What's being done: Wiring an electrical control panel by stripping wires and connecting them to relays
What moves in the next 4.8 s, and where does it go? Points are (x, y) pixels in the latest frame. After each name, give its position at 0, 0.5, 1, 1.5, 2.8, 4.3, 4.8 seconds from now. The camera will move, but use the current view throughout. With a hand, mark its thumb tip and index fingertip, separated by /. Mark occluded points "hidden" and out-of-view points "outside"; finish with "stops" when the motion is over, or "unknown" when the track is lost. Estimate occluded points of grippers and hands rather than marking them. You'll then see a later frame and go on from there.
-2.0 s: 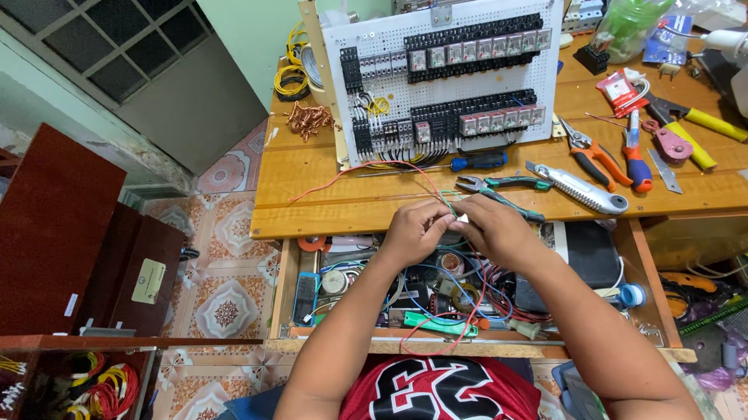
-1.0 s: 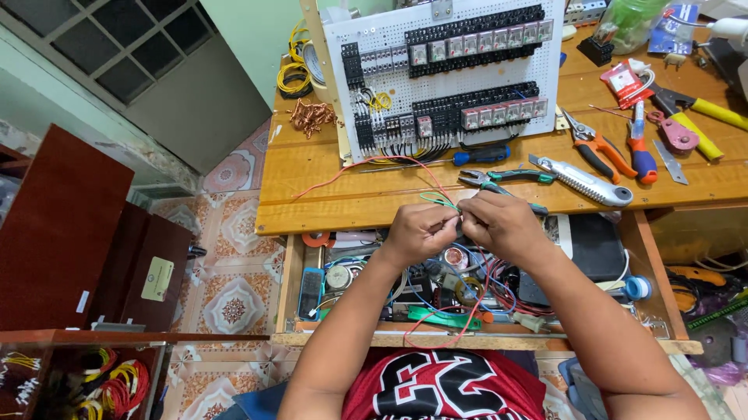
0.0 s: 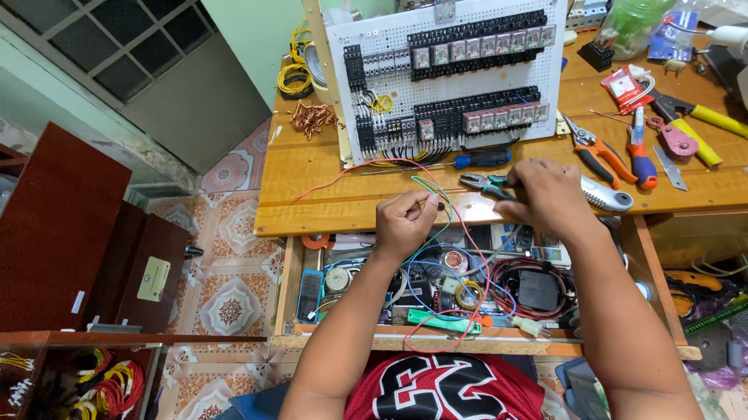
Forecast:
green and black pliers: (496, 187) (507, 172) (458, 199) (454, 196) (541, 145) (263, 131) (275, 134)
thin green wire: (448, 210) (446, 207) (445, 208) (442, 216) (463, 198) (256, 198) (266, 210)
left hand: (435, 197)/(434, 201) (423, 190)/(427, 193) (417, 190)/(428, 189) (412, 193)/(423, 186) (456, 210)/(443, 215) (169, 246)/(171, 239) (183, 246)/(184, 237)
right hand: (501, 207)/(514, 187) (510, 186)/(517, 178) (467, 206)/(474, 218) (455, 216)/(472, 209) (537, 154)/(537, 176) (263, 140)/(277, 137) (280, 151)/(288, 131)

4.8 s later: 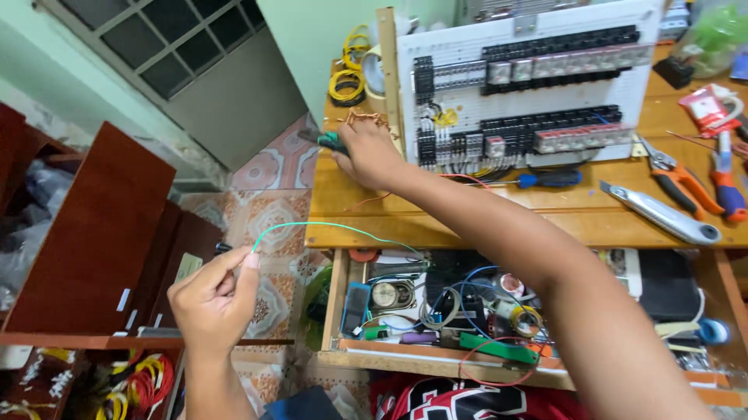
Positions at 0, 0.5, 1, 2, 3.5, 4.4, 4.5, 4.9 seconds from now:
green and black pliers: (332, 141) (521, 198) (557, 207) (567, 206) stops
thin green wire: (337, 225) (453, 222) (571, 230) (522, 269) (547, 275) (530, 272) (526, 272) (537, 276)
left hand: (254, 259)/(256, 251) (405, 254)/(411, 245) (548, 244)/(560, 237) (519, 233)/(525, 228) (463, 203)/(462, 206) (410, 215)/(410, 190) (450, 223)/(451, 206) (546, 258)/(548, 231)
right hand: (337, 158)/(346, 138) (528, 217)/(542, 208) (557, 224)/(576, 217) (527, 253)/(524, 249) (581, 241)/(582, 241) (558, 253)/(557, 254) (552, 254)/(550, 256) (553, 260)/(551, 263)

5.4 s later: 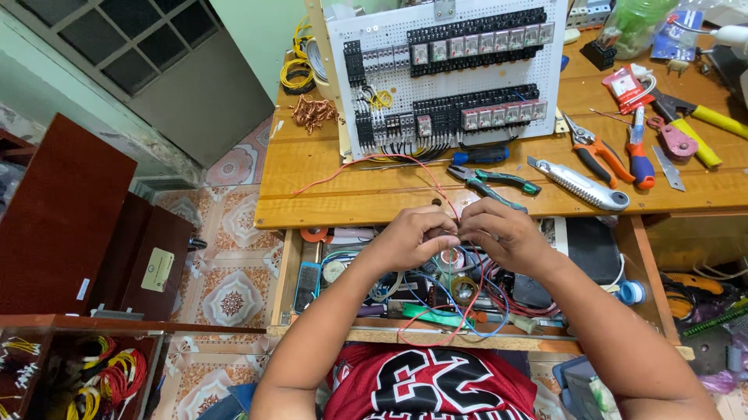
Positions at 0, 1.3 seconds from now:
thin green wire: (451, 251) (448, 207)
left hand: (458, 239)/(454, 235) (417, 182)/(408, 185)
right hand: (462, 230)/(459, 231) (495, 197)/(510, 209)

